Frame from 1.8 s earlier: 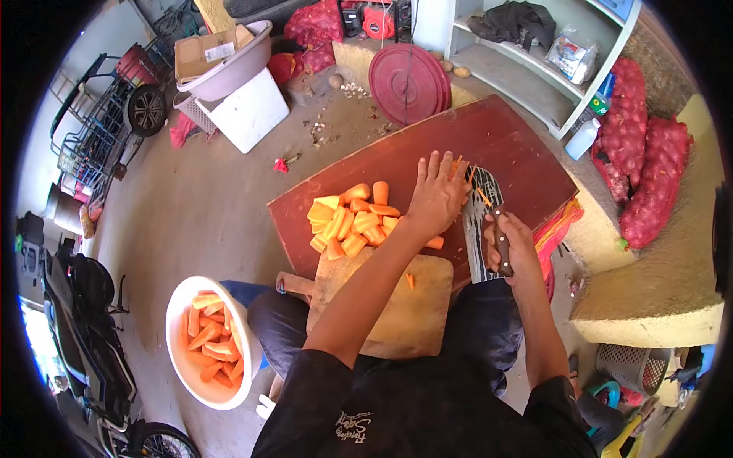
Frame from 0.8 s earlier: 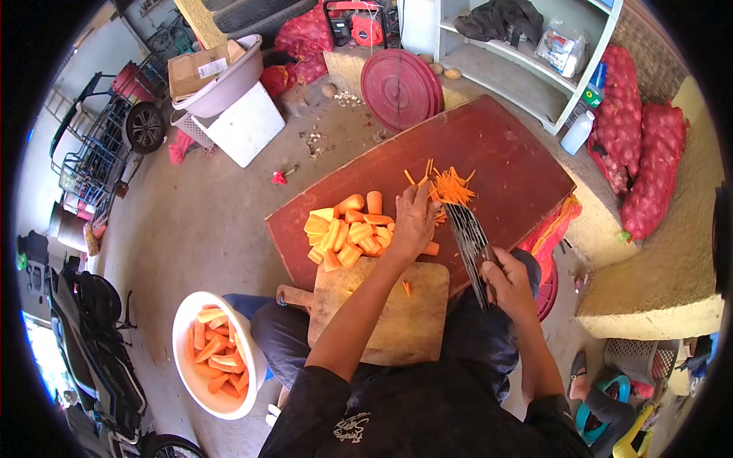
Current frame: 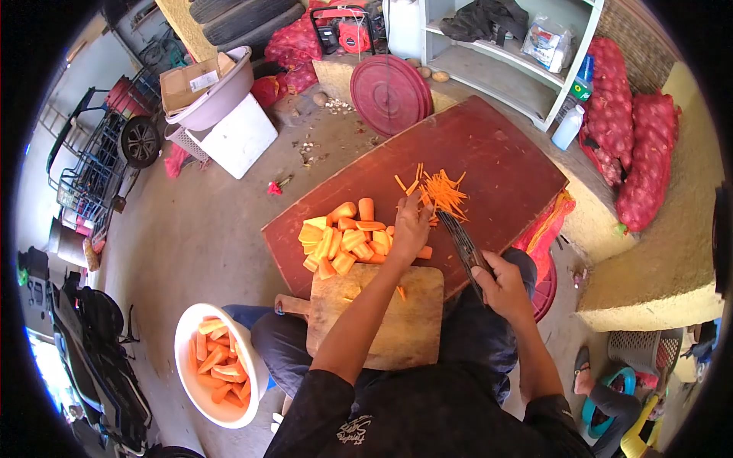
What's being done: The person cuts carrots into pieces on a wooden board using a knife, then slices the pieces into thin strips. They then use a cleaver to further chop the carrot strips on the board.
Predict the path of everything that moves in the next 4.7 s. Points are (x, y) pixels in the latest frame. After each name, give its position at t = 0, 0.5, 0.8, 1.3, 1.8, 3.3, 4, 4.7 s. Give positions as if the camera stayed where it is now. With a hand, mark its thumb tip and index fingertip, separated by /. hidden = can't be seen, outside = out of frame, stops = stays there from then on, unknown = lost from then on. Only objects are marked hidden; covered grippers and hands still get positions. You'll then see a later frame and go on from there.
cleaver with wooden handle: (464, 248) (471, 256) (482, 248) (477, 241) (470, 245) (373, 323) (465, 225) (412, 299)
small carrot sliver: (402, 293) (402, 293) (402, 293) (402, 293) (402, 293) (350, 319) (425, 214) hidden
left hand: (432, 204)/(419, 191) (454, 261)/(446, 217) (466, 259)/(456, 209) (454, 213)/(439, 181) (446, 222)/(442, 193) (347, 327)/(338, 304) (415, 231)/(429, 213) (342, 254)/(336, 234)
right hand: (474, 269)/(473, 262) (476, 288)/(467, 263) (481, 279)/(475, 256) (491, 268)/(486, 250) (487, 272)/(482, 255) (391, 326)/(389, 328) (478, 232)/(475, 226) (436, 306)/(429, 301)

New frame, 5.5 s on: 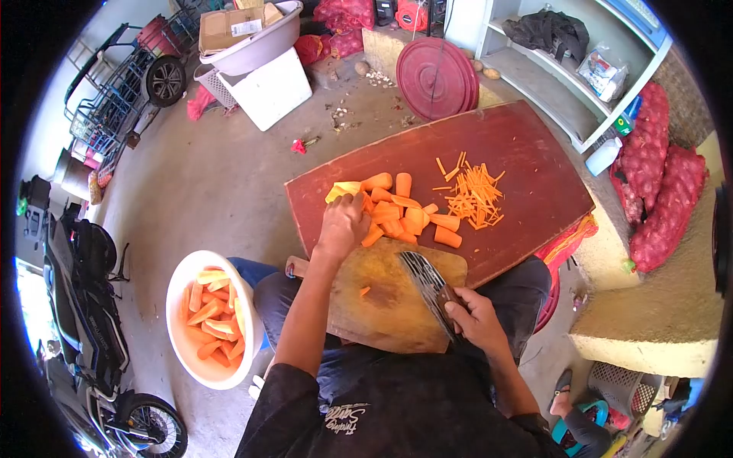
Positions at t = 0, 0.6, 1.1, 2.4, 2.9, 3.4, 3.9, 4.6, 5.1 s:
cleaver with wooden handle: (431, 287) (430, 290) (417, 290) (398, 299) (398, 307) (399, 306) (395, 304) (395, 310) (390, 306)
sliced carrot piece: (362, 206) (352, 245) (347, 292) (377, 294) stops
left hand: (363, 214)/(360, 195) (343, 254)/(337, 227) (346, 298)/(337, 273) (373, 315)/(376, 290) stops
right hand: (447, 304)/(442, 297) (446, 307)/(444, 301) (434, 303)/(434, 294) (410, 326)/(410, 296) (416, 340)/(413, 312) (413, 333)/(411, 311) (404, 327)/(404, 304) (409, 341)/(410, 318) (399, 329)/(400, 306)

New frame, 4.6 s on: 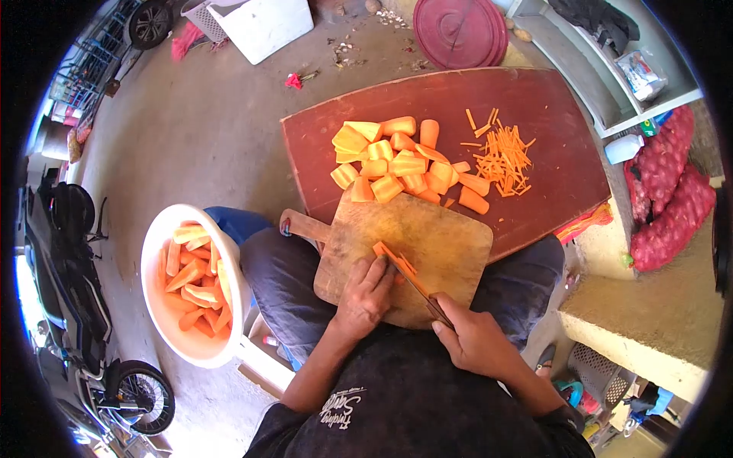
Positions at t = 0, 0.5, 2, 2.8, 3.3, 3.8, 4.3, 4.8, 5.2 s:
cleaver with wooden handle: (418, 286) (413, 281) (394, 264) (412, 284) (405, 274) (408, 283) (406, 286) (399, 280) (424, 264)
left hand: (384, 291)/(394, 261) (385, 291)/(393, 260) (379, 297)/(392, 273) (380, 295)/(390, 270) (380, 295)/(388, 269) (378, 296)/(388, 270) (379, 297)/(385, 273) (379, 297)/(384, 271) (377, 284)/(380, 268)
right hand: (434, 325)/(434, 296) (423, 310)/(423, 281) (413, 300)/(412, 274) (431, 321)/(429, 291) (424, 309)/(422, 281) (425, 317)/(422, 287) (422, 319)/(421, 291) (412, 318)/(413, 289) (455, 296)/(444, 276)

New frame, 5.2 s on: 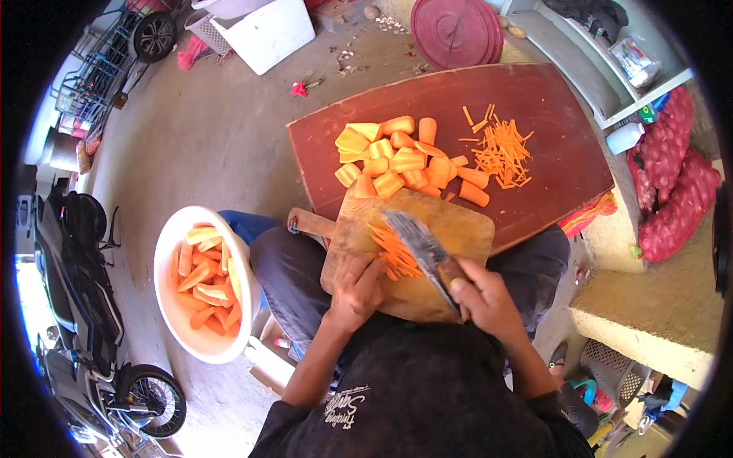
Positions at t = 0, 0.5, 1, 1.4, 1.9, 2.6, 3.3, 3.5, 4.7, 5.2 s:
cleaver with wooden handle: (424, 253) (422, 267) (497, 231) (548, 191) (515, 232) (499, 241) (426, 271) (417, 265) (407, 261) (409, 261)
sliced carrot piece: (394, 253) (394, 254) (477, 192) (513, 151) hidden hidden hidden hidden hidden hidden
sliced carrot piece: hidden hidden hidden hidden (433, 163) (406, 233) (392, 249) stops
left hand: (381, 277)/(384, 260) (386, 271)/(390, 238) (462, 211)/(484, 181) (504, 159)/(519, 142) (438, 167)/(450, 150) (396, 225)/(398, 214) (404, 271)/(400, 248) (404, 272)/(402, 250) (400, 276)/(400, 253) (395, 278)/(400, 252)
right hand: (455, 282)/(445, 265) (444, 274)/(429, 274) (524, 227)/(502, 229) (562, 195)/(551, 187) (533, 247)/(519, 236) (515, 266)/(503, 246) (450, 311)/(447, 281) (435, 299)/(433, 272) (426, 290)/(424, 265) (429, 290)/(425, 265)

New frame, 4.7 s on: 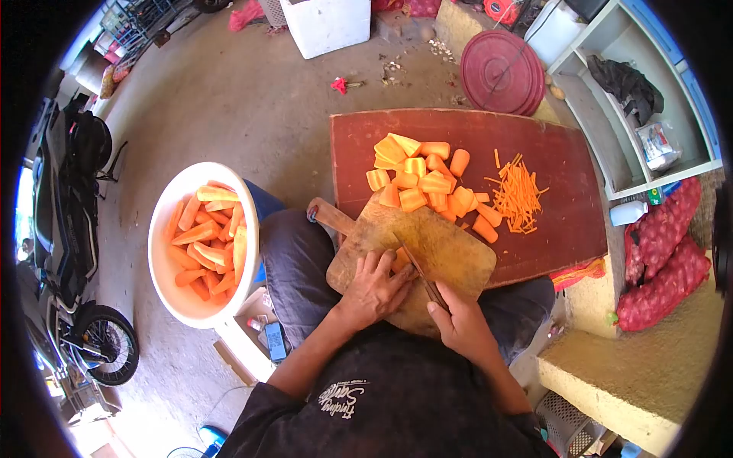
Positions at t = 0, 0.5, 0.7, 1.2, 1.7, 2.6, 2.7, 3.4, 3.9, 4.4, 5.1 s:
cleaver with wooden handle: (420, 274) (421, 274) (414, 266) (418, 274) (417, 280) (414, 276) (416, 283) (413, 283) (416, 286) (404, 270) (414, 284)
left hand: (405, 287)/(411, 265) (399, 288)/(411, 264) (398, 289)/(412, 264) (396, 287)/(408, 264) (398, 287)/(407, 267) (390, 289)/(402, 268) (391, 292)/(402, 270) (385, 290)/(396, 269) (392, 292)/(400, 269) (388, 294)/(398, 270) (385, 286)/(394, 269)

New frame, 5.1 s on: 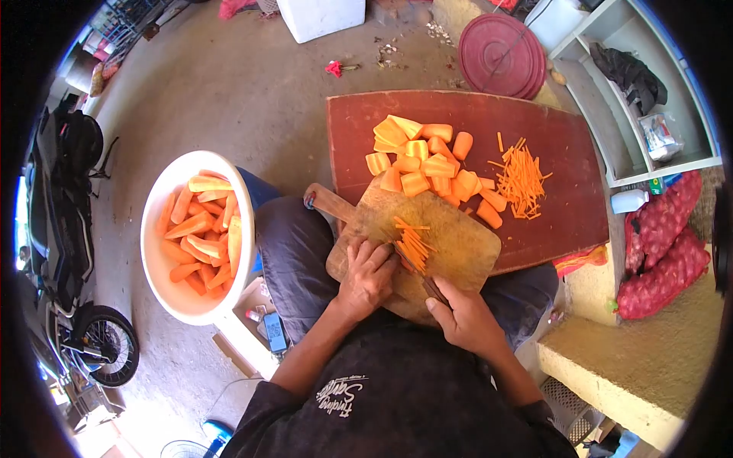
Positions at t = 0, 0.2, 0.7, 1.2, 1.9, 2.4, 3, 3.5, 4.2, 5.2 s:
cleaver with wooden handle: (419, 273) (408, 264) (413, 268) (424, 265) (430, 268) (505, 250) (542, 235) (539, 241) (450, 276) (509, 255)
sliced carrot piece: (411, 246) (410, 245) (411, 242) (405, 245) (403, 246) (493, 212) (526, 187) hidden hidden hidden
left hand: (388, 275)/(397, 256) (388, 277)/(397, 257) (388, 275)/(396, 257) (388, 263)/(394, 251) (393, 261)/(406, 236) (472, 220)/(506, 205) (509, 211)/(534, 188) (496, 219)/(506, 202) (397, 244)/(403, 239) (438, 178)/(441, 155)
right hand: (429, 303)/(431, 275) (421, 300)/(424, 276) (428, 300)/(428, 276) (447, 295)/(440, 283) (449, 274)/(435, 281) (528, 250)/(506, 253) (552, 241)/(539, 240) (550, 257)/(538, 251) (471, 283)/(456, 285) (520, 280)/(507, 273)

